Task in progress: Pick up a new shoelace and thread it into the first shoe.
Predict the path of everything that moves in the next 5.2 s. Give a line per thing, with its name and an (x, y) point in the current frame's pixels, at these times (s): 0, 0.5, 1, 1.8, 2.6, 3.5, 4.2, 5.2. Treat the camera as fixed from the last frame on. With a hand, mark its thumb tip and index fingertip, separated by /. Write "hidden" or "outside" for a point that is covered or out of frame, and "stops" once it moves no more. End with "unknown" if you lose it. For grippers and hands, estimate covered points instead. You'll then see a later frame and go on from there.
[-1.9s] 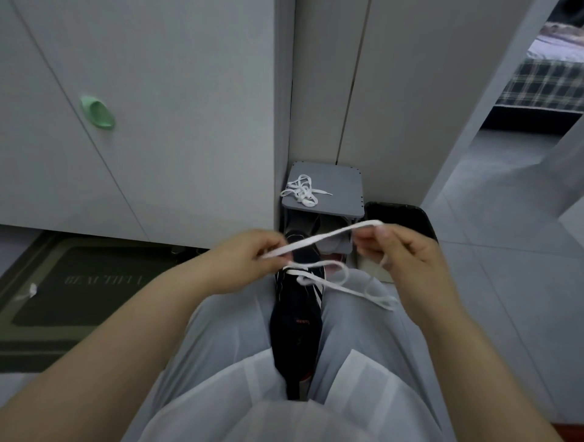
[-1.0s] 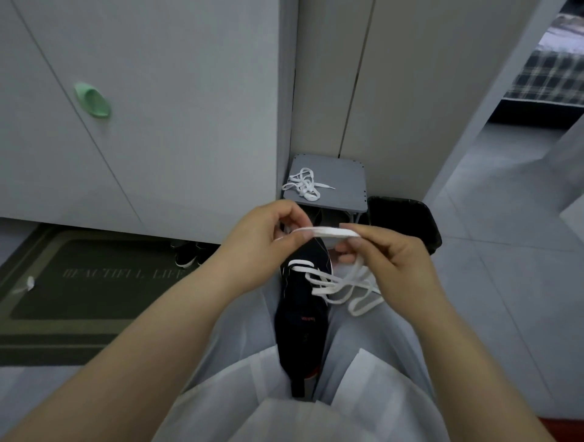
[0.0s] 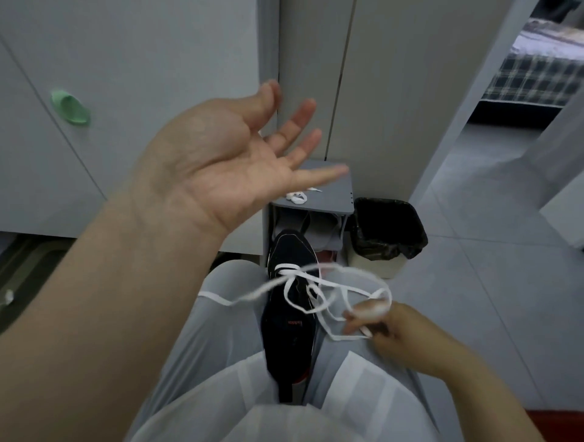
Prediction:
white shoelace: (324, 287) (321, 312) (291, 254) (303, 280) (293, 271) (304, 270) (307, 269) (310, 261)
left hand: (286, 91)/(288, 90) (229, 308)/(238, 288) (210, 178)/(229, 174) (265, 287)/(282, 256) (245, 260)/(251, 266) (302, 277)/(304, 275) (284, 255)/(286, 262) (301, 296)/(295, 282)
right hand: (369, 333)/(338, 335) (362, 300)/(349, 304) (312, 319)/(313, 313) (256, 311)/(257, 313) (313, 271)/(308, 268) (317, 261)/(313, 263) (328, 244)/(339, 271) (416, 225)/(400, 231)

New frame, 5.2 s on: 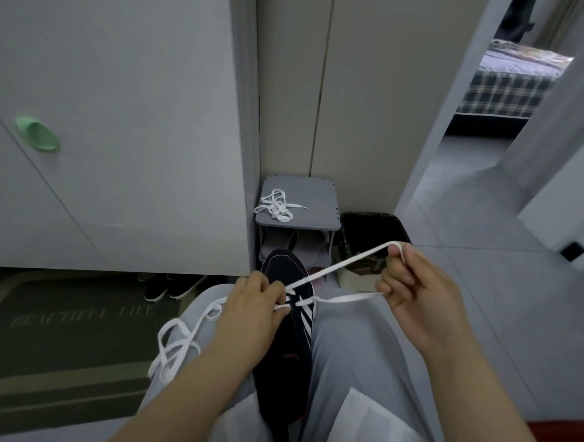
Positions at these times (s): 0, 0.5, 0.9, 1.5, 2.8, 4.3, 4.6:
white shoelace: (297, 287) (277, 299) (269, 300) (246, 317) (247, 347) (262, 303) (269, 301)
left hand: (289, 324)/(282, 310) (232, 297)/(234, 317) (257, 331)/(245, 345) (207, 278)/(197, 312) (248, 314)/(247, 305) (171, 229)/(175, 251) (171, 265)/(168, 275)
right hand: (402, 246)/(387, 254) (335, 278)/(336, 288) (314, 293)/(317, 298) (296, 296)/(293, 301) (274, 323)/(273, 319) (342, 278)/(331, 295) (339, 293)/(333, 306)

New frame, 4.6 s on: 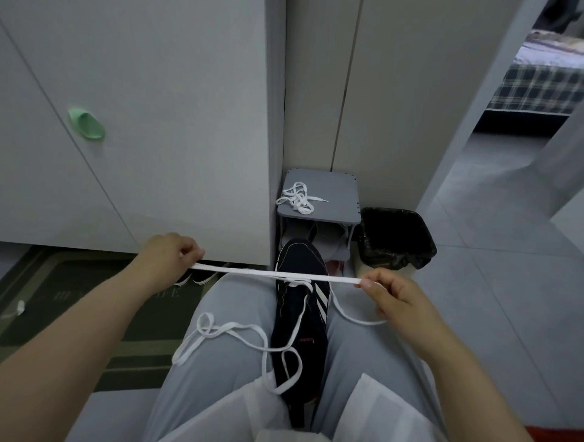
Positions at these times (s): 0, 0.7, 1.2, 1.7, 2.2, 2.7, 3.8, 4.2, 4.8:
white shoelace: (292, 284) (284, 288) (266, 339) (270, 285) (280, 292) (289, 289) (295, 292) (278, 294) (295, 296)
left hand: (202, 247)/(198, 256) (233, 252)/(236, 269) (288, 284)/(292, 290) (278, 275)/(278, 281) (277, 281)/(281, 282) (281, 276)/(279, 262) (220, 235)/(221, 252) (218, 240)/(217, 258) (270, 270)/(268, 281)
right hand: (360, 279)/(354, 290) (348, 278)/(335, 288) (285, 282)/(292, 298) (279, 298)/(276, 293) (288, 296)/(276, 288) (317, 275)/(314, 279) (419, 249)/(427, 265) (295, 286)/(295, 290) (323, 290)/(324, 293)

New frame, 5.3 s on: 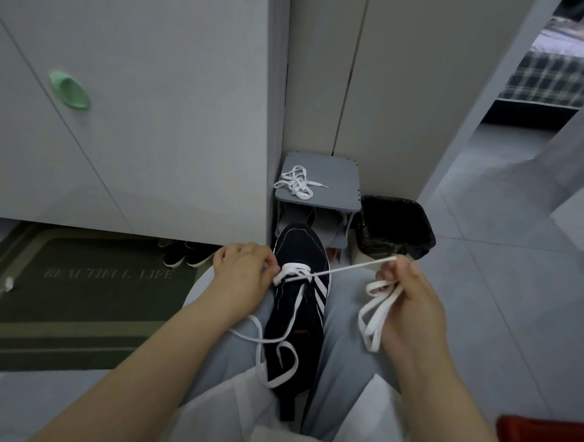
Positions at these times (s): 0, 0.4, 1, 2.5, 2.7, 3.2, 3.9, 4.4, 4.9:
left hand: (277, 255)/(277, 258) (306, 339)/(285, 284) (237, 263)/(242, 269) (303, 298)/(304, 286) (305, 298)/(303, 292) (267, 272)/(268, 283) (201, 224)/(218, 224) (293, 315)/(288, 299) (283, 277)/(281, 290)
right hand: (397, 260)/(392, 266) (405, 265)/(403, 275) (342, 317)/(339, 316) (307, 292)/(319, 288) (309, 287)/(311, 283) (316, 279)/(315, 268) (370, 233)/(368, 260) (360, 271)/(379, 287) (377, 257)/(371, 271)

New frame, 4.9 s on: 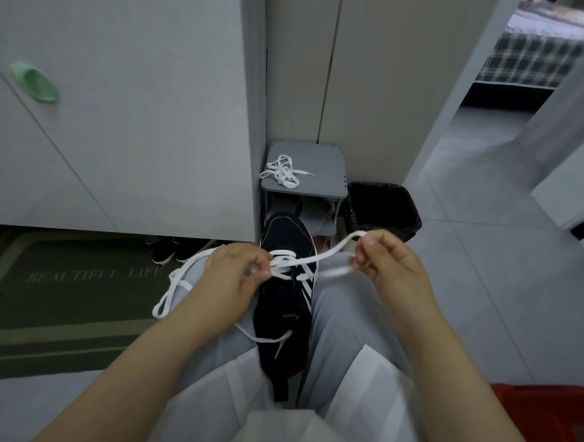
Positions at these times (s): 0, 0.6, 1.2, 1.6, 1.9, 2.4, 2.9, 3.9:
white shoelace: (287, 263) (280, 268) (266, 273) (259, 283) (257, 286) (241, 295) (263, 270) (261, 271)
left hand: (270, 263)/(268, 276) (247, 279)/(240, 279) (226, 230)/(217, 260) (228, 263)/(237, 246) (250, 255)/(246, 256) (264, 192)/(286, 191) (181, 200)/(193, 214) (213, 244)/(215, 259)
right hand: (361, 238)/(356, 252) (323, 265)/(315, 258) (286, 283)/(299, 262) (284, 291)/(278, 267) (280, 301)/(279, 294) (247, 245)/(234, 256) (329, 258)/(323, 269) (332, 264)/(313, 257)

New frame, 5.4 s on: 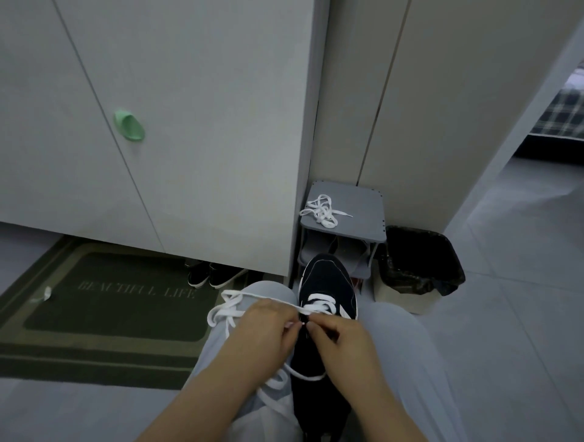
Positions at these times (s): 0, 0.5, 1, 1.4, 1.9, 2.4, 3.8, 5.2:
white shoelace: (297, 310) (311, 320) (292, 326) (308, 319) (297, 319) (318, 324) (328, 321) (329, 321)
black sneaker with white stripes: (319, 346) (331, 341) stops
left hand: (304, 319)/(300, 326) (301, 304)/(300, 298) (303, 273)/(310, 298) (270, 258)/(268, 282) (259, 260)/(259, 283) (299, 302)/(291, 313) (268, 301)/(275, 306) (381, 389)/(377, 376)
right hand: (307, 323)/(298, 317) (396, 290)/(390, 298) (319, 319)/(314, 317) (468, 277)/(472, 292) (321, 316)/(318, 320) (416, 296)/(410, 308) (421, 307)/(401, 289) (430, 327)/(427, 318)

